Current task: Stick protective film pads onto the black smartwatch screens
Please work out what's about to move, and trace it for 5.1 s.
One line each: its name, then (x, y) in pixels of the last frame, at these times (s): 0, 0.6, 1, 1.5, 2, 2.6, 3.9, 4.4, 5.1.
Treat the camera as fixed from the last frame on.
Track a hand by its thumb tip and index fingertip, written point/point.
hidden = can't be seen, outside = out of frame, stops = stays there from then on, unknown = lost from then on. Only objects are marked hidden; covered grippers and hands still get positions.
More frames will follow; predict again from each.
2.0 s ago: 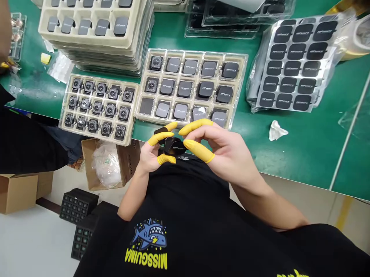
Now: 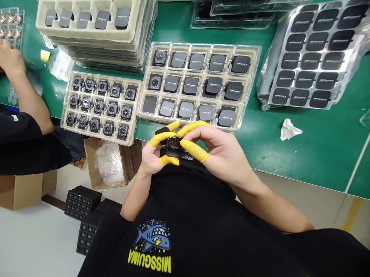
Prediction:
black smartwatch body: (173, 147) (173, 147) (174, 147) (176, 150) (166, 150) (147, 107) (144, 101) stops
black smartwatch body: (155, 81) (155, 81) (155, 81) (155, 81) (155, 81) (155, 81) (175, 152) (177, 166) (228, 148)
black protective film pad: (176, 146) (174, 146) (174, 147) (176, 148) (166, 148) (147, 107) (144, 101) stops
black protective film pad: (162, 131) (161, 131) (160, 132) (163, 135) (155, 137) (126, 157) hidden hidden hidden
clear plastic backing strip: (187, 157) (187, 156) (188, 157) hidden hidden (136, 152) hidden hidden hidden
left hand: (175, 168)/(174, 135) (175, 168)/(173, 135) (174, 168)/(172, 135) (177, 170)/(174, 140) (170, 167)/(166, 139) (124, 162)/(126, 151) (169, 160)/(174, 147) (180, 171)/(180, 149) (233, 156)/(231, 140)
right hand: (180, 143)/(182, 147) (182, 144)/(180, 136) (184, 145)/(183, 137) (164, 157)/(174, 154) (158, 152)/(164, 154) (141, 103)/(147, 101) (170, 154)/(171, 147) (181, 167)/(179, 162) (246, 141)/(242, 145)

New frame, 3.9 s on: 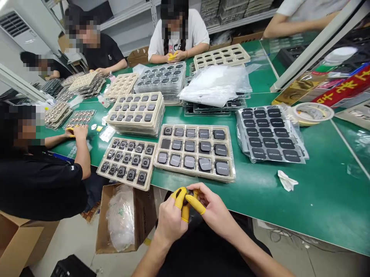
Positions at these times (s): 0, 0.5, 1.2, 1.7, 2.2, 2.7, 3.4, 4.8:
black smartwatch body: (188, 196) (191, 210) (233, 196) (218, 184) (207, 188) (206, 173) (206, 190) (207, 198)
small white wiping cloth: (287, 181) (287, 181) (287, 181) (287, 181) (287, 181) (285, 170) (209, 195) (212, 200)
clear plastic backing strip: hidden hidden hidden (231, 186) (204, 177) (210, 198) (217, 185) hidden
left hand: (184, 206)/(188, 193) (196, 220)/(192, 194) (244, 207)/(238, 190) (228, 189)/(212, 176) (212, 193)/(197, 181) (219, 182)/(203, 166) (216, 208)/(210, 184) (218, 217)/(210, 187)
right hand: (184, 196)/(184, 192) (192, 206)/(192, 206) (245, 189)/(245, 194) outside outside (287, 176)/(279, 173) (223, 204)/(206, 197) (222, 209)/(205, 205)

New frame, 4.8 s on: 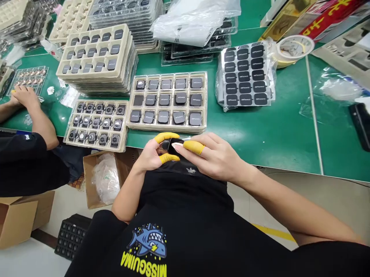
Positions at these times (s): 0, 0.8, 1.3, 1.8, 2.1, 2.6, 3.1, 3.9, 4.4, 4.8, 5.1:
black smartwatch body: (175, 147) (165, 144) (159, 143) (145, 140) (149, 142) (147, 149) (151, 144) (159, 146) (164, 146) (158, 147) (160, 147)
small white wiping cloth: (176, 145) (163, 136) (155, 136) (163, 133) (151, 133) (143, 146) (223, 119) (174, 131) (160, 148) (226, 118) (239, 125)
clear plastic backing strip: hidden hidden hidden (163, 127) (160, 129) (165, 133) (169, 137) (170, 140) (173, 139) (174, 140) (177, 136)
left hand: (180, 160)/(178, 137) (170, 159)/(170, 134) (164, 157)/(166, 135) (150, 155)/(145, 128) (155, 159)/(150, 132) (160, 166)/(161, 139) (156, 156)/(151, 136) (165, 156)/(160, 138) (171, 159)/(168, 140) (163, 157)/(158, 140) (165, 159)/(160, 140)
right hand: (185, 152)/(168, 151) (173, 141)/(161, 141) (164, 141)/(154, 141) (181, 135)/(156, 134) (170, 136)/(152, 136) (154, 150)/(147, 151) (227, 118)/(221, 113) (188, 134)/(170, 131) (169, 149)/(159, 151) (227, 123)/(222, 117) (240, 130)/(238, 122)

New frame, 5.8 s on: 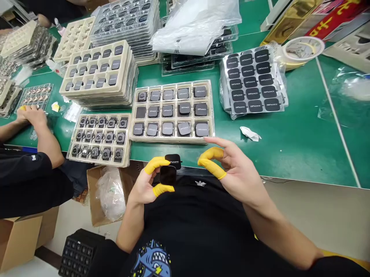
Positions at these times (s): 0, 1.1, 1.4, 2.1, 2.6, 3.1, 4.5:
black smartwatch body: (168, 175) (175, 185) (172, 183) (175, 182) (172, 179) (167, 180) (169, 175)
black protective film pad: (173, 161) (179, 167) (182, 166) (180, 163) (175, 162) (173, 168) (180, 171)
clear plastic backing strip: (186, 171) (191, 189) (187, 191) (189, 187) (184, 182) (182, 183) (190, 183)
left hand: (172, 192)/(167, 164) (181, 203)/(179, 174) (179, 201)/(177, 174) (181, 200)/(178, 172) (180, 196)/(172, 169) (176, 199)/(166, 170) (179, 193)/(169, 166)
right hand: (200, 159)/(201, 139) (179, 174)/(175, 166) (185, 168)/(181, 161) (198, 167)/(185, 162) (184, 161)/(178, 162) (182, 168)/(180, 170) (187, 172)/(193, 172)

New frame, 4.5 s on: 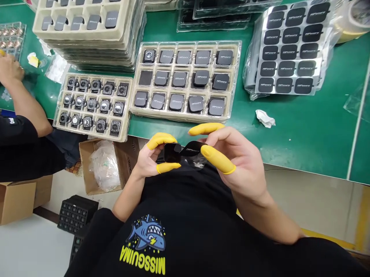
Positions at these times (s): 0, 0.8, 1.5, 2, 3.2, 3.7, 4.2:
black protective film pad: (191, 148) (175, 151) (173, 151) (172, 151) (171, 151) (171, 152) (170, 157)
clear plastic backing strip: (195, 162) (191, 162) (189, 163) (190, 165) (191, 166) (185, 172) (179, 177)
right hand: (202, 150)/(205, 150) (178, 147)/(183, 151) (176, 148)/(182, 152) (175, 148)/(181, 152) (176, 150)/(181, 153) (173, 155)/(181, 133) (169, 154)/(171, 145)

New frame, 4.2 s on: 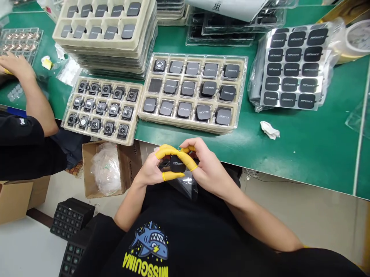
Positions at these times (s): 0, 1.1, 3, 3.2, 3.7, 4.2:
black smartwatch body: (177, 163) (154, 88) (150, 83) stops
black smartwatch body: (160, 65) (160, 65) (154, 70) (151, 71) (150, 70) (210, 119)
black protective film pad: (177, 163) (154, 88) (150, 83) stops
clear plastic backing strip: (186, 183) (117, 170) hidden hidden hidden hidden
left hand: (185, 178)/(181, 155) (104, 181)/(102, 179) (125, 182)/(124, 176) (140, 124)/(139, 114) (151, 92)/(150, 79) (203, 143)/(205, 124)
right hand: (177, 160)/(179, 151) (155, 82)/(151, 86) (153, 72)/(155, 62) (148, 76)/(151, 67) (146, 74)/(150, 66) (208, 119)/(204, 114)

